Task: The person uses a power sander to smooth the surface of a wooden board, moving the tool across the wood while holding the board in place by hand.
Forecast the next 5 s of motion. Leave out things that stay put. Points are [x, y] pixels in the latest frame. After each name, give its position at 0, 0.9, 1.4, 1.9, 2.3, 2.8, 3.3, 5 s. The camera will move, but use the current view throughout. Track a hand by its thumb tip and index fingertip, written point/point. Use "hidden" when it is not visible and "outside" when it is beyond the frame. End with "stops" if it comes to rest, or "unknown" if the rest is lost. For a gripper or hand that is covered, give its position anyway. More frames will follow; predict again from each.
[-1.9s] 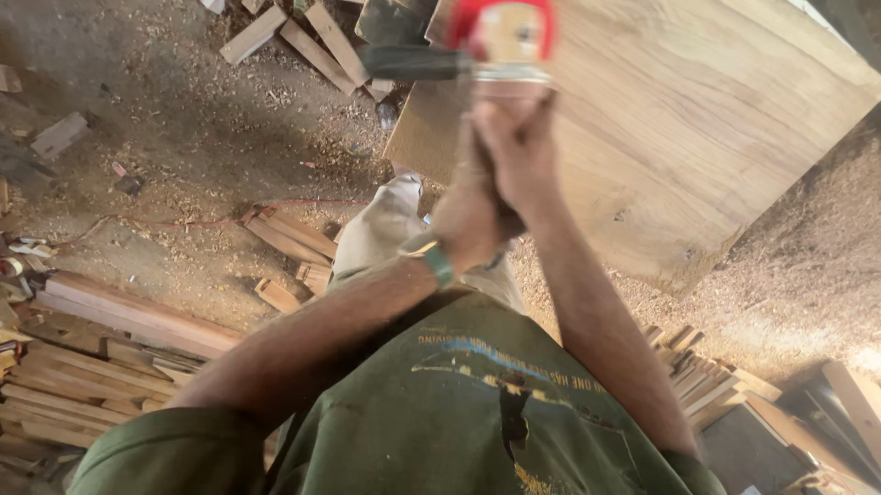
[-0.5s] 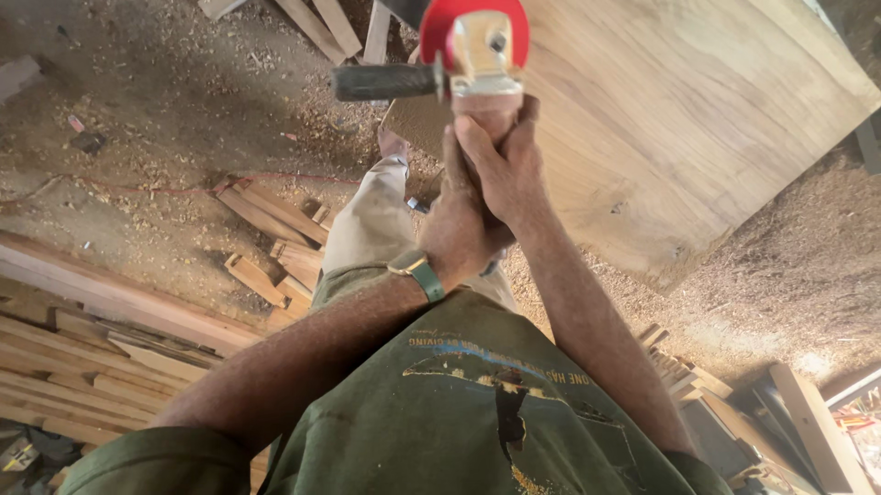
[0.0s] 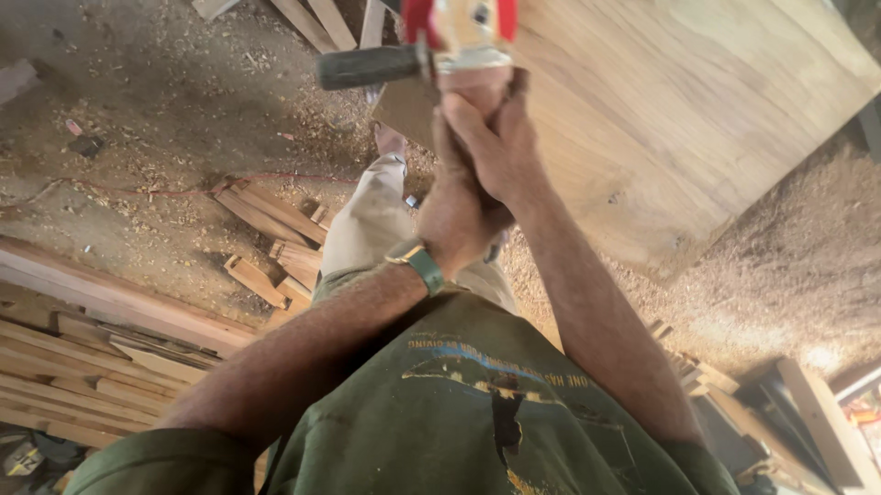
angle grinder with red sanding disc: [475, 71] [494, 96] [479, 19] outside [482, 6] [500, 83] [489, 14] outside
left hand: [528, 191]/[452, 107] [527, 219]/[453, 134] [540, 146]/[439, 65] [604, 106]/outside [545, 140]/[446, 69] [539, 197]/[459, 115] [554, 140]/[461, 60] [629, 43]/outside
right hand: [458, 100]/[501, 73] [480, 125]/[513, 95] [464, 51]/[506, 11] outside [468, 43]/[509, 2] [478, 104]/[525, 71] [476, 49]/[517, 17] outside

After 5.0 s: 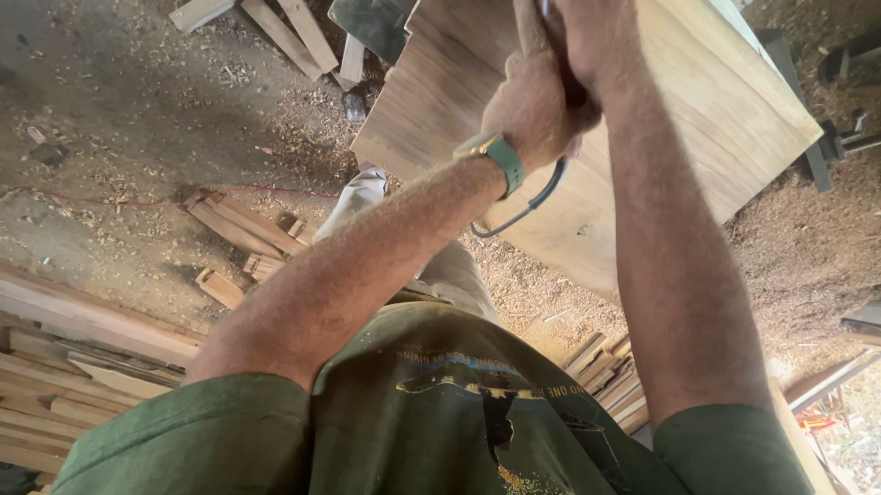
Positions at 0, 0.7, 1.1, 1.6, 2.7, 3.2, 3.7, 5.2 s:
angle grinder with red sanding disc: [553, 14] [535, 57] [552, 46] [658, 215] [633, 234] [491, 105] [631, 226] [654, 238]
left hand: [593, 98]/[526, 5] [562, 188]/[500, 80] [523, 110]/[564, 132] [589, 296]/[615, 198] [573, 312]/[587, 217] [522, 233]/[492, 182] [599, 294]/[599, 224] [596, 313]/[615, 222]
right hand: outside [511, 83]/[555, 56] [521, 65]/[573, 44] [628, 210]/[639, 193] [612, 232]/[631, 227] [465, 137]/[493, 119] [607, 227]/[626, 227] [634, 240]/[647, 238]

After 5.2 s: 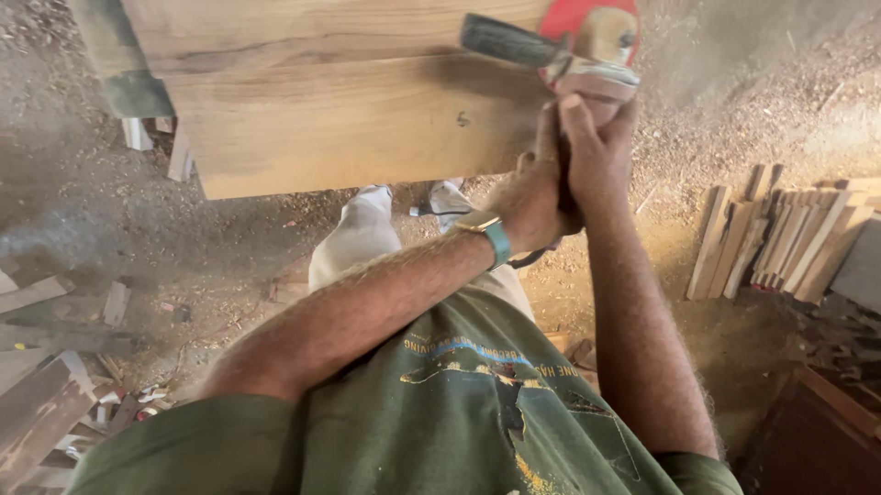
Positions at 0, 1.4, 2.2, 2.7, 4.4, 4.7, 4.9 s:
angle grinder with red sanding disc: [599, 85] [559, 107] [543, 79] [476, 117] [307, 81] [498, 47] [599, 76]
left hand: [580, 213]/[532, 105] [539, 223]/[530, 143] [539, 201]/[515, 120] [471, 235]/[485, 158] [332, 142]/[414, 138] [525, 196]/[527, 132] [602, 183]/[565, 117]
right hand: [574, 106]/[612, 85] [536, 121]/[577, 105] [524, 103]/[555, 92] [451, 143]/[498, 106] [314, 118]/[346, 89] [470, 81]/[488, 32] [566, 86]/[616, 68]

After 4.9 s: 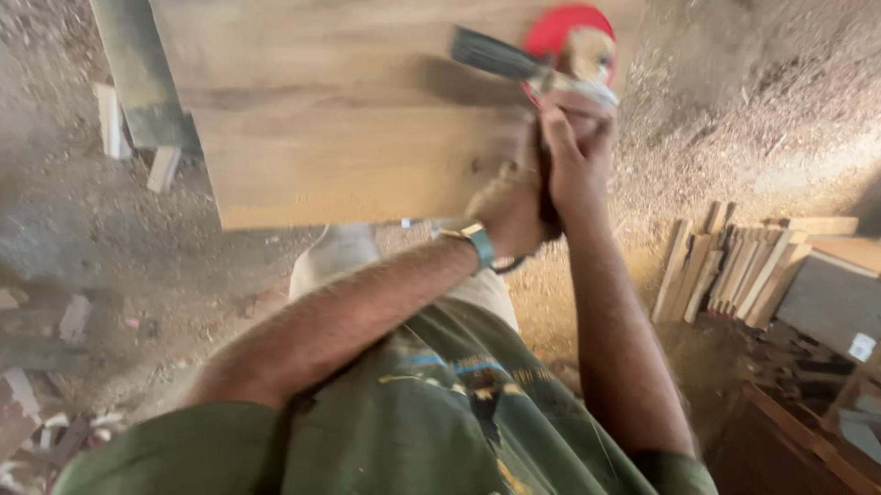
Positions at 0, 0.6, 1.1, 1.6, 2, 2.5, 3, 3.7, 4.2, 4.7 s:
angle grinder with red sanding disc: [580, 103] [298, 71] [554, 80] [342, 38] [527, 15] [418, 15] [549, 32] [517, 48] [557, 64] [530, 35]
left hand: [582, 204]/[548, 140] [314, 135]/[394, 131] [557, 202]/[548, 138] [454, 147]/[458, 118] [549, 139]/[543, 107] [509, 166]/[505, 106] [558, 154]/[557, 98] [528, 188]/[551, 123] [531, 184]/[561, 142] [522, 180]/[532, 112]
right hand: [549, 111]/[594, 96] [298, 109]/[328, 81] [529, 99]/[567, 83] [334, 79]/[351, 37] [497, 36]/[520, 6] [415, 50]/[446, 19] [520, 44]/[556, 15] [496, 76]/[546, 53] [536, 73]/[574, 68] [495, 71]/[542, 43]

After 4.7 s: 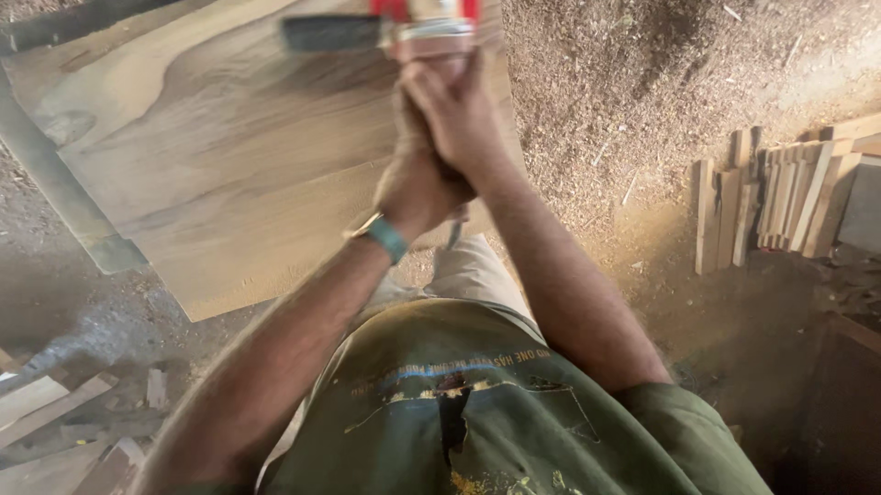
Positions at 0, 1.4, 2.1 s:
angle grinder with red sanding disc: [436, 43] [498, 124] [445, 153]
left hand: [473, 183]/[461, 116] [497, 224]/[459, 144] [448, 257]/[446, 195]
right hand: [412, 87]/[456, 45] [475, 134]/[510, 115] [415, 179]/[423, 141]

